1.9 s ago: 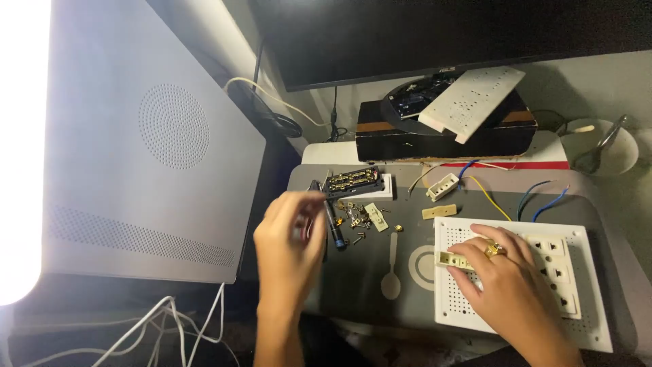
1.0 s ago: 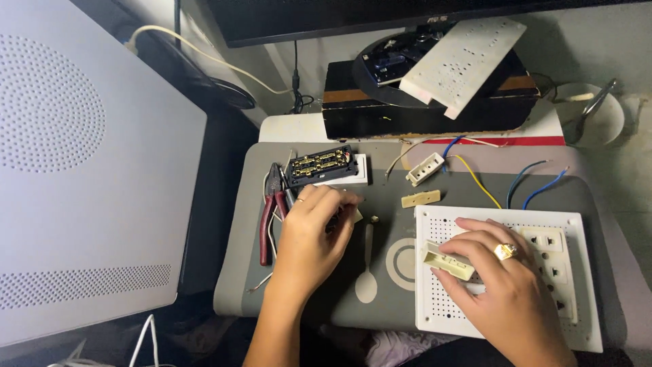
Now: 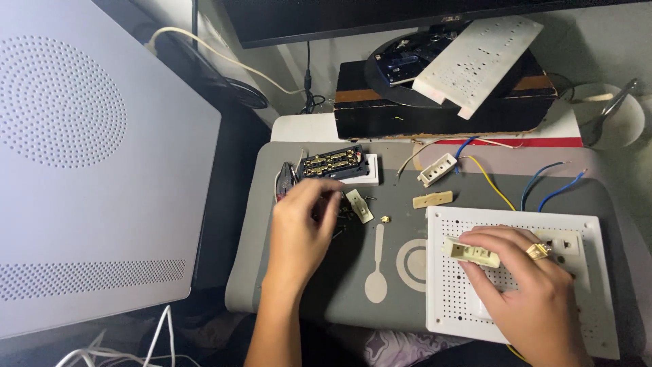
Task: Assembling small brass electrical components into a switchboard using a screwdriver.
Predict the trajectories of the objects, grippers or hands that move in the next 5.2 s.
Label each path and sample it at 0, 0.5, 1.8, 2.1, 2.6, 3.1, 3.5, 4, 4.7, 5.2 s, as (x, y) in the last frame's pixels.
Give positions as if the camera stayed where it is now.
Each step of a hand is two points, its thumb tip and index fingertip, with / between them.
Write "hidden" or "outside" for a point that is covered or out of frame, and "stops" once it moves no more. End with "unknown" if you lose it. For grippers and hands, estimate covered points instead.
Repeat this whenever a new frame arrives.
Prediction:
cream rectangular socket housing: (474, 254) (469, 260) (467, 245) (459, 250) (459, 251) (463, 241) (454, 254) (456, 247) (468, 244) (452, 249)
small square brass terminal: (385, 219) (385, 219) (385, 219) (385, 219) (385, 219) (385, 219) hidden hidden (332, 197) (388, 229)
left hand: (336, 196)/(341, 193) (418, 245)/(411, 242) unknown
right hand: (465, 256)/(464, 242) (460, 262)/(463, 244) (456, 252)/(460, 237) (453, 253)/(455, 238) (450, 253)/(454, 239) (458, 251)/(463, 231) (445, 257)/(448, 242) (447, 254)/(454, 234) (462, 247)/(468, 233) (451, 251)/(455, 239)

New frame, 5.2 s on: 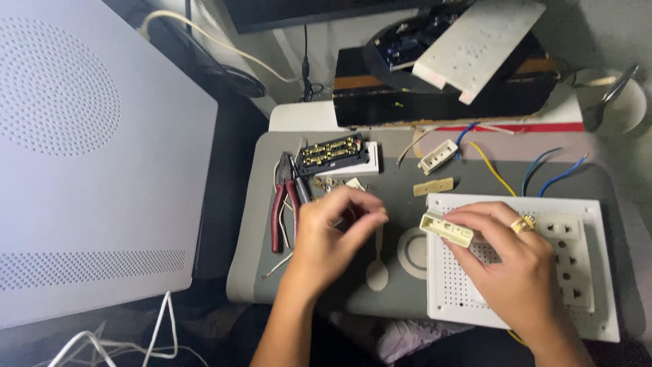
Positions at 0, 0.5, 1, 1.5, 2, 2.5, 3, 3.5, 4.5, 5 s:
small square brass terminal: (383, 211) (394, 221) (387, 222) (385, 223) hidden hidden hidden hidden (381, 235) (383, 237)
left hand: (384, 215)/(376, 208) (397, 225)/(393, 220) (390, 227)/(392, 220) (389, 230)/(391, 222) (426, 203)/(415, 204) (425, 205)/(420, 203) (418, 205)/(412, 208) (418, 208)/(414, 205) (382, 241)/(388, 226) (302, 199)/(304, 198)

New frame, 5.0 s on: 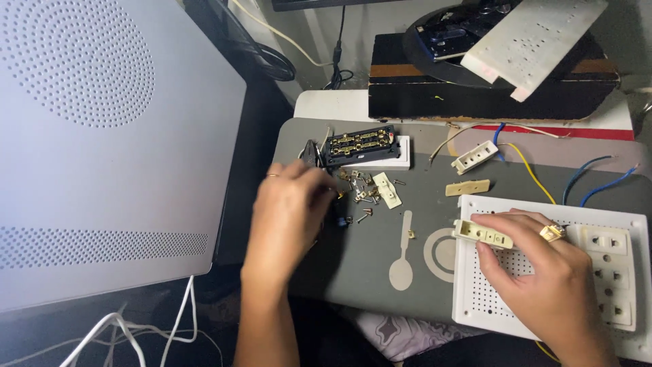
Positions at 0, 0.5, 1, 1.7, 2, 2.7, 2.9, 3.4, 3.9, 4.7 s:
cream rectangular socket housing: (484, 234) (484, 236) (430, 260) stops
dull brass contact clip: hidden hidden hidden hidden hidden (404, 217) (408, 231) stops
shiny brass contact clip: hidden hidden hidden hidden hidden hidden hidden (343, 172) (343, 172) (483, 278)
left hand: (330, 190)/(332, 189) (361, 191)/(356, 194) (355, 187)/(347, 189) (348, 190)/(352, 182) (359, 185)/(368, 175) (392, 214)/(394, 212) (390, 226)/(394, 225) (330, 178)/(331, 174) (335, 177)/(334, 178) (480, 275)/(480, 271)
right hand: (484, 239)/(480, 219) (490, 241)/(484, 224) (436, 270)/(426, 249) (437, 267)/(427, 246) (466, 256)/(454, 243) (470, 247)/(461, 239) (472, 248)/(462, 239) (473, 247)/(462, 240) (471, 250)/(461, 241) (478, 287)/(486, 284)

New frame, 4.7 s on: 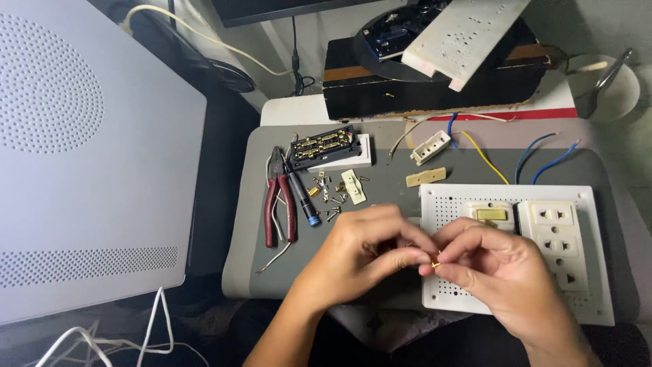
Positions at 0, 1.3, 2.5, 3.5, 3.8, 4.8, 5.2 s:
black screwdriver with blue cap: (302, 196) (302, 196) hidden (302, 206) (307, 213) (270, 160) (287, 164)
shiny brass contact clip: (436, 261) (441, 247) (452, 241) (450, 237) (450, 238) (438, 240) (435, 240)
left hand: (426, 258)/(429, 254) (432, 253)/(427, 242) (297, 180)/(297, 178) (283, 209)/(306, 203) (304, 222)/(315, 212) (278, 166)/(274, 155) (303, 177)/(287, 171)
right hand: (437, 271)/(444, 267) (440, 246)/(444, 244) (450, 230)/(451, 224) (452, 228)/(456, 223) (449, 230)/(455, 224) (437, 236)/(442, 223) (435, 238)/(441, 222)

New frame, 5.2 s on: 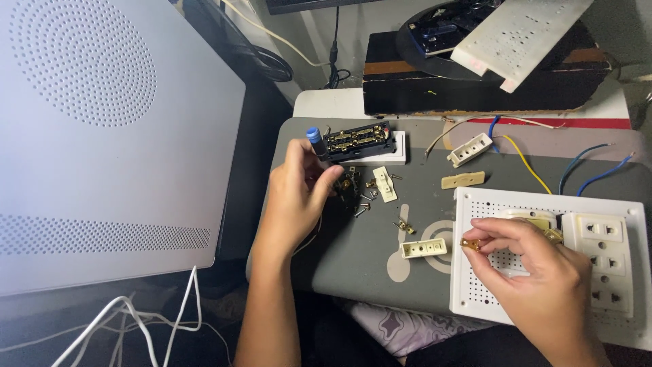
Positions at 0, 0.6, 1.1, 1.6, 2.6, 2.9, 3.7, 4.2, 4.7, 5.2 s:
black screwdriver with blue cap: (322, 155) (327, 156) (406, 189) (416, 191) (434, 206) (437, 208) (378, 177) (450, 239) (463, 251) (467, 240)
left hand: (337, 169)/(321, 161) (343, 173)/(326, 161) (413, 202)/(371, 135) (427, 204)/(381, 144) (438, 224)/(402, 168) (435, 228)/(412, 174) (387, 192)/(335, 128) (448, 261)/(435, 230) (461, 267)/(470, 249) (449, 255)/(477, 249)
right hand: (470, 242)/(479, 226) (470, 244)/(481, 227) (462, 248)/(470, 227) (460, 249)/(467, 226) (463, 253)/(468, 226) (458, 258)/(466, 229) (467, 244)/(467, 227) (464, 247)/(464, 228) (455, 259)/(464, 228) (456, 260)/(464, 232)

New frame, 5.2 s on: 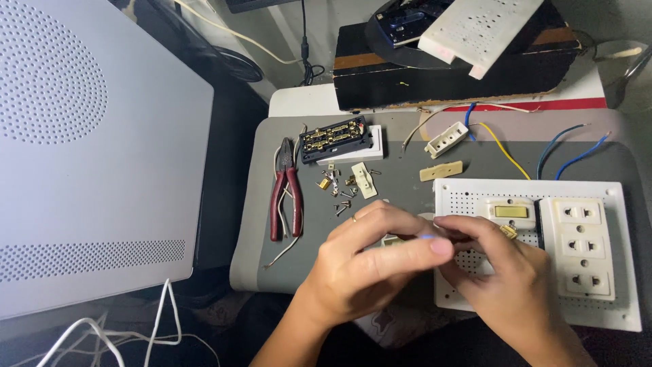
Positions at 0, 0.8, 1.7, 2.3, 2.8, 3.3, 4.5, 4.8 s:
black screwdriver with blue cap: (429, 239) hidden hidden hidden hidden (290, 161) (300, 160) (316, 162)
left hand: (419, 253)/(445, 246) (426, 252)/(432, 223) (424, 249)/(420, 217) (427, 254)/(418, 220) (420, 258)/(406, 225) (306, 172)/(289, 162) (312, 171)/(301, 163) (325, 177)/(314, 161)
right hand: (438, 253)/(443, 224) (438, 247)/(444, 222) (437, 246)/(446, 220) (436, 251)/(447, 221) (438, 252)/(445, 221) (445, 242)/(456, 217) stops

